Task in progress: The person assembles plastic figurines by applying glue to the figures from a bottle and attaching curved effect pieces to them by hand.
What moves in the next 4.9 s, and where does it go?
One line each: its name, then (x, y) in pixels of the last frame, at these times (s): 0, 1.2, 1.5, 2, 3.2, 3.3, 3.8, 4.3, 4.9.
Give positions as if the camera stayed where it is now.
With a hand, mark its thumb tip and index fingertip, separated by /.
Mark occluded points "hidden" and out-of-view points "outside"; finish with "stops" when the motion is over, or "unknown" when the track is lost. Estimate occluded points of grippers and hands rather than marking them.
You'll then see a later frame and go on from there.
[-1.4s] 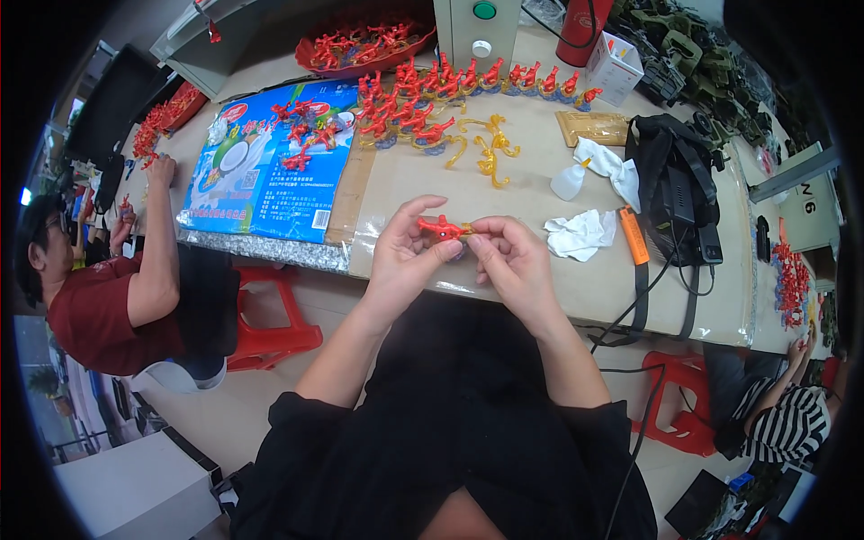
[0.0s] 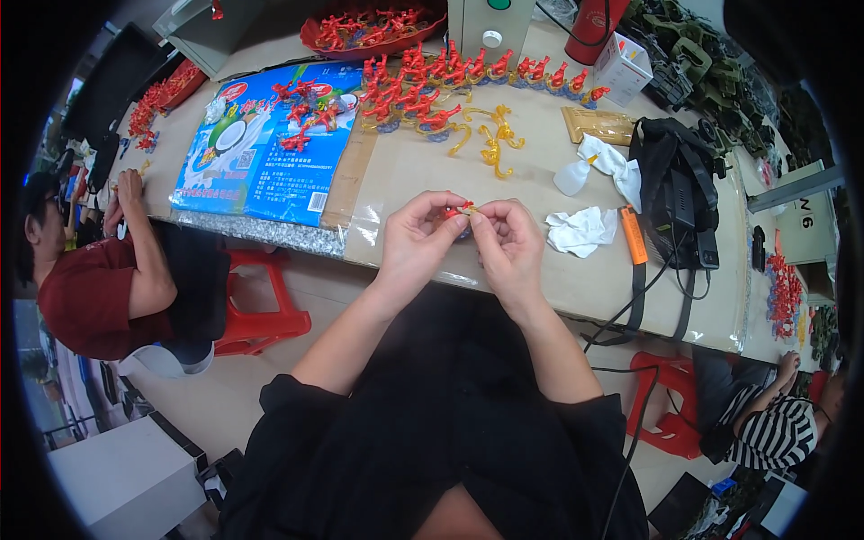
red figurine with yellow curved effect piece: (458, 215) (460, 216) (462, 214) (461, 212) (462, 216) (461, 216) (454, 214) (455, 207) (456, 195)
left hand: (466, 219)/(467, 202) (471, 224)/(474, 208) (470, 222)/(472, 205) (471, 224)/(474, 208) (473, 226)/(475, 211) (472, 226)/(476, 211) (466, 225)/(458, 187) (465, 220)/(440, 164) (441, 213)/(447, 196)
right hand: (478, 220)/(480, 221) (478, 222)/(482, 222) (479, 220)/(482, 218) (478, 222)/(481, 220) (478, 224)/(483, 223) (478, 223)/(483, 220) (489, 224)/(487, 203) (474, 227)/(471, 214) (486, 217)/(482, 212)

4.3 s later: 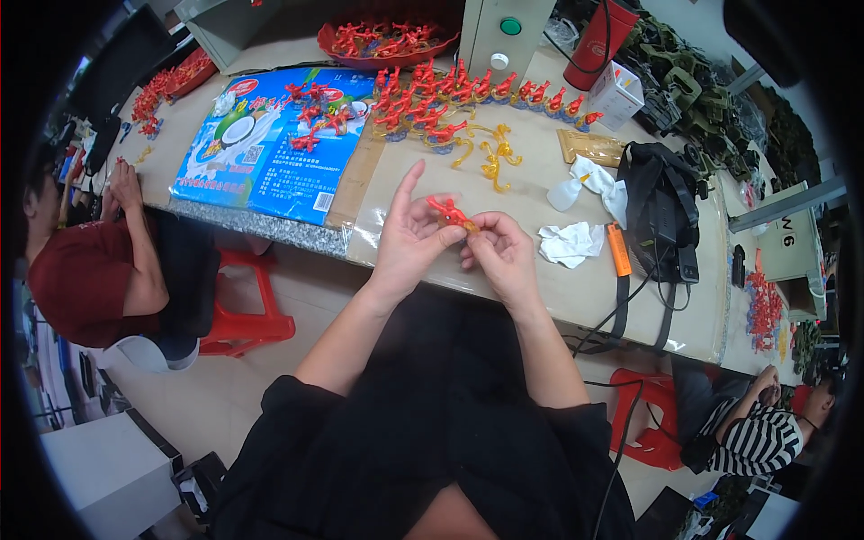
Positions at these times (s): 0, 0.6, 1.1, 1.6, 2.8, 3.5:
red figurine with yellow curved effect piece: (454, 216) (456, 204) (457, 210) (460, 211) (462, 233) (463, 248)
left hand: (463, 228)/(442, 174) (441, 220)/(446, 205) (456, 233)/(452, 218) (459, 236)/(452, 221) (452, 250)/(457, 225) (450, 264)/(460, 240)
right hand: (470, 235)/(468, 224) (483, 227)/(478, 222) (472, 225)/(468, 228) (470, 226)/(467, 231) (465, 253)/(470, 232) (465, 261)/(469, 239)

